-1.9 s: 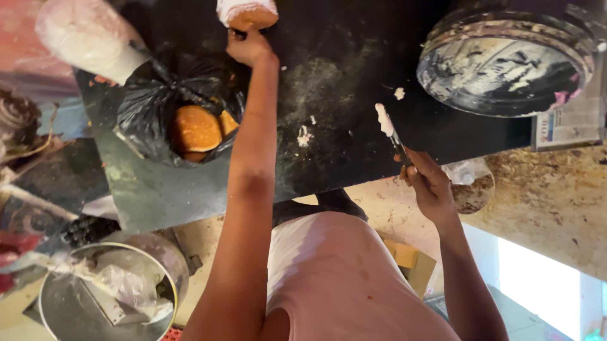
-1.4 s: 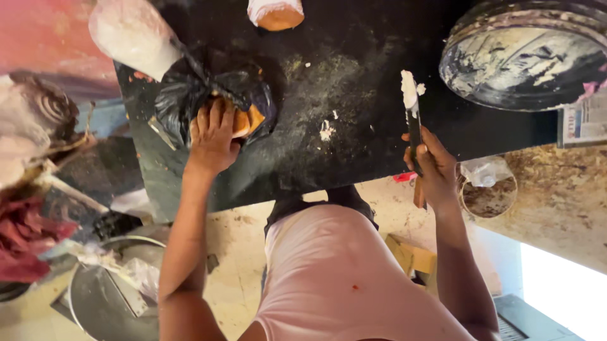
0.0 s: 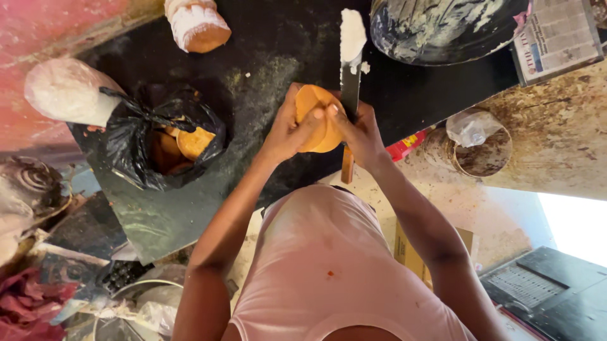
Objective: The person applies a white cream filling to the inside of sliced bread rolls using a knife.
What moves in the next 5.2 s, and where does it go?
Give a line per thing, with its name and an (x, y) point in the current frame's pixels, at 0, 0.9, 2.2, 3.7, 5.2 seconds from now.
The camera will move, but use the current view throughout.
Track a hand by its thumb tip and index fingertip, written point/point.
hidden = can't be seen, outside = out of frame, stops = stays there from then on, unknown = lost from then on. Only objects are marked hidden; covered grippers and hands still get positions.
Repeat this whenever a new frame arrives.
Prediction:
cream-smeared knife: (350, 93) (356, 77) (364, 91) (440, 124) (434, 115)
sliced bread roll: (318, 118) (321, 110) (317, 91) (292, 97) (303, 120)
left hand: (326, 110)/(320, 96) (306, 109)/(303, 69) (316, 110)/(285, 58) (309, 103)/(287, 80) (329, 126)/(303, 97)
right hand: (330, 110)/(324, 103) (336, 91)/(329, 85) (336, 106)/(345, 82) (453, 82)/(461, 76) (451, 76)/(450, 74)

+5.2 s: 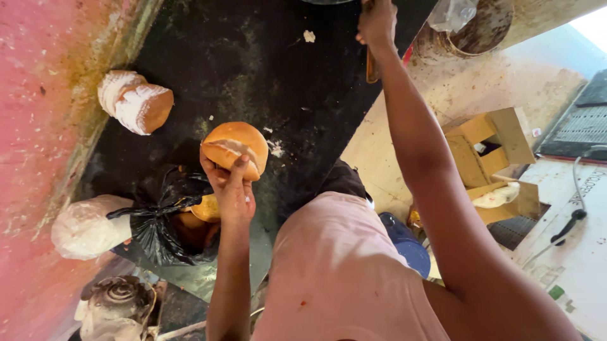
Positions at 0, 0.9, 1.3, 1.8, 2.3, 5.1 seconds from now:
cream-smeared knife: (371, 52) (264, 136) (240, 147) (227, 151) (254, 169) hidden
sliced bread roll: (235, 150) (209, 138) (193, 142) (181, 148) (187, 152) (195, 155)
left hand: (245, 160)/(210, 142) (214, 143)/(197, 130) (197, 161)/(182, 144) (185, 168)/(167, 148) (185, 170)/(168, 151) (175, 169)/(177, 148)
right hand: outside (291, 147)/(273, 126) (280, 170)/(240, 156) (260, 171)/(226, 156) (293, 183)/(263, 171) outside

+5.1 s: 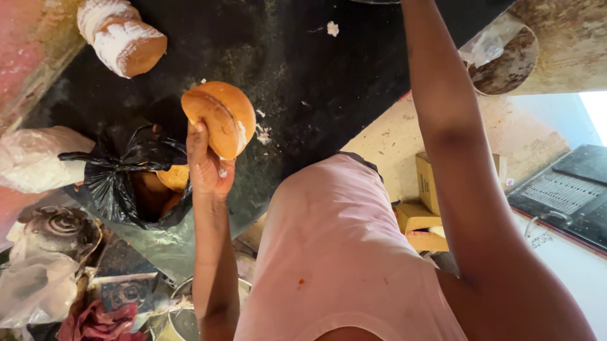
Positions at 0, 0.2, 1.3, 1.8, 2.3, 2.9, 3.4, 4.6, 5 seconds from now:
cream-smeared knife: hidden hidden (231, 139) (240, 154) (231, 147) (201, 159) (188, 152) (173, 168) (193, 139)
sliced bread roll: (220, 117) (218, 122) (188, 183) (158, 197) (159, 201) (150, 192) (128, 175) (142, 200) (132, 210)
left hand: (197, 126)/(203, 104) (195, 132)/(200, 112) (167, 187)/(181, 161) (135, 202)/(150, 172) (136, 205)/(154, 178) (128, 185)/(147, 170) (112, 187)/(120, 160) (105, 211)/(133, 168) (103, 221)/(119, 181)
right hand: outside outside (260, 137)/(236, 137) (246, 152)/(238, 153) (245, 154)/(230, 144) (231, 162)/(206, 157) (228, 160)/(199, 151) (198, 173)/(172, 166) (223, 149)/(191, 143)

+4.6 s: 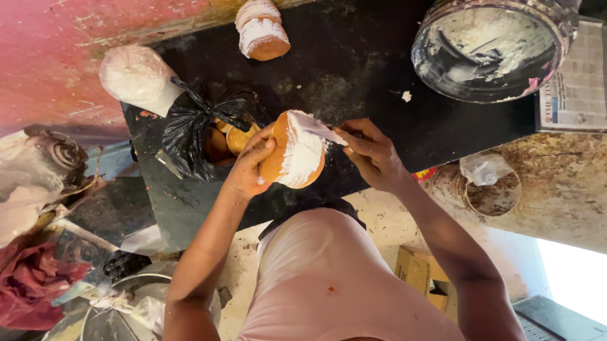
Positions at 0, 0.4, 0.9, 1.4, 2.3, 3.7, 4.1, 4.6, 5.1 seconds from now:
cream-smeared knife: (332, 135) (348, 122) (332, 128) (322, 138) (318, 113) (336, 108) (323, 124) (326, 138) (368, 133)
sliced bread roll: (294, 149) (286, 153) (285, 141) (274, 116) (286, 146) (278, 150) (273, 141) (267, 121) (269, 85)
left hand: (271, 142)/(293, 122) (267, 149)/(283, 126) (270, 130)/(283, 116) (262, 120)/(264, 102) (266, 142)/(279, 122) (264, 148)/(277, 121) (261, 133)/(271, 116) (253, 123)/(256, 104) (268, 95)/(257, 81)
right hand: (347, 148)/(336, 133) (364, 141)/(348, 124) (359, 142)/(340, 128) (350, 153)/(332, 137) (339, 127)/(324, 115) (351, 126)/(337, 110) (350, 138)/(328, 123) (353, 149)/(326, 138) (384, 154)/(376, 136)

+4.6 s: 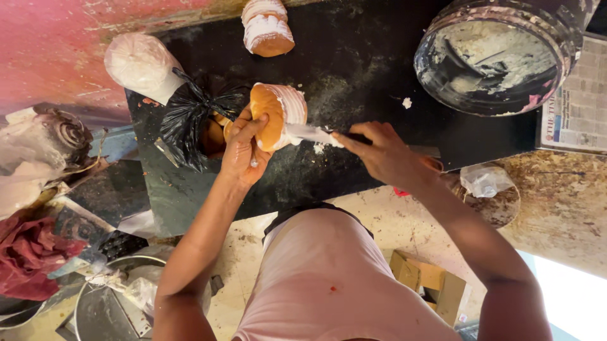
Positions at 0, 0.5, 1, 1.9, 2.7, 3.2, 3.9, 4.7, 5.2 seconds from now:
cream-smeared knife: (334, 138) (376, 137) (399, 136) (406, 129) (394, 112) (416, 105) (411, 101) (392, 101) (414, 108)
sliced bread roll: (279, 116) (280, 81) (282, 67) (277, 60) stops
sliced bread roll: hidden hidden hidden hidden (352, 131) (372, 107) (374, 114) (363, 121) (351, 100)
left hand: (264, 117)/(267, 99) (279, 91)/(269, 76) (288, 74)/(269, 72) (236, 140)/(218, 119) (343, 150)/(353, 138) (361, 128)/(366, 109) (371, 126)/(360, 94) (359, 136)/(353, 97) (343, 121)/(323, 105)
right hand: (360, 151)/(334, 138) (391, 159)/(384, 141) (405, 160)/(402, 143) (407, 143)/(401, 129) (379, 138)/(416, 89) (384, 126)/(444, 81) (384, 119)/(419, 81) (373, 129)/(411, 72) (386, 116)/(403, 93)

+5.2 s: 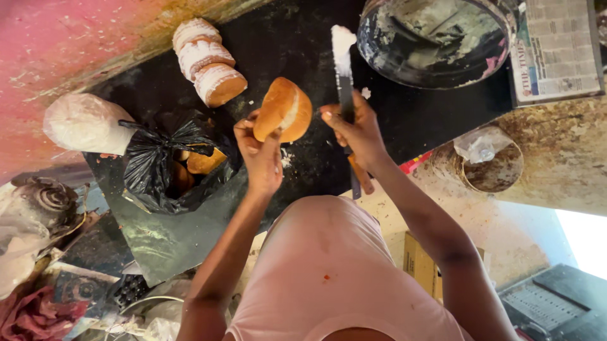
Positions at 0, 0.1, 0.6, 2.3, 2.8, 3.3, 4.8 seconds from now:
cream-smeared knife: (346, 102) (331, 105) (339, 104) (383, 123) hidden hidden (318, 140)
sliced bread roll: (284, 111) (299, 115) (289, 117) (291, 123) (300, 122) (282, 124) (283, 118)
left hand: (282, 133)/(258, 123) (298, 139)/(271, 126) (295, 124)/(268, 85) (286, 117)/(276, 111) (295, 116)/(283, 109) (280, 117)/(256, 108) (271, 117)/(260, 95)
right hand: (320, 118)/(333, 90) (316, 122)/(324, 98) (311, 135)/(330, 87) (376, 121)/(386, 96) unknown

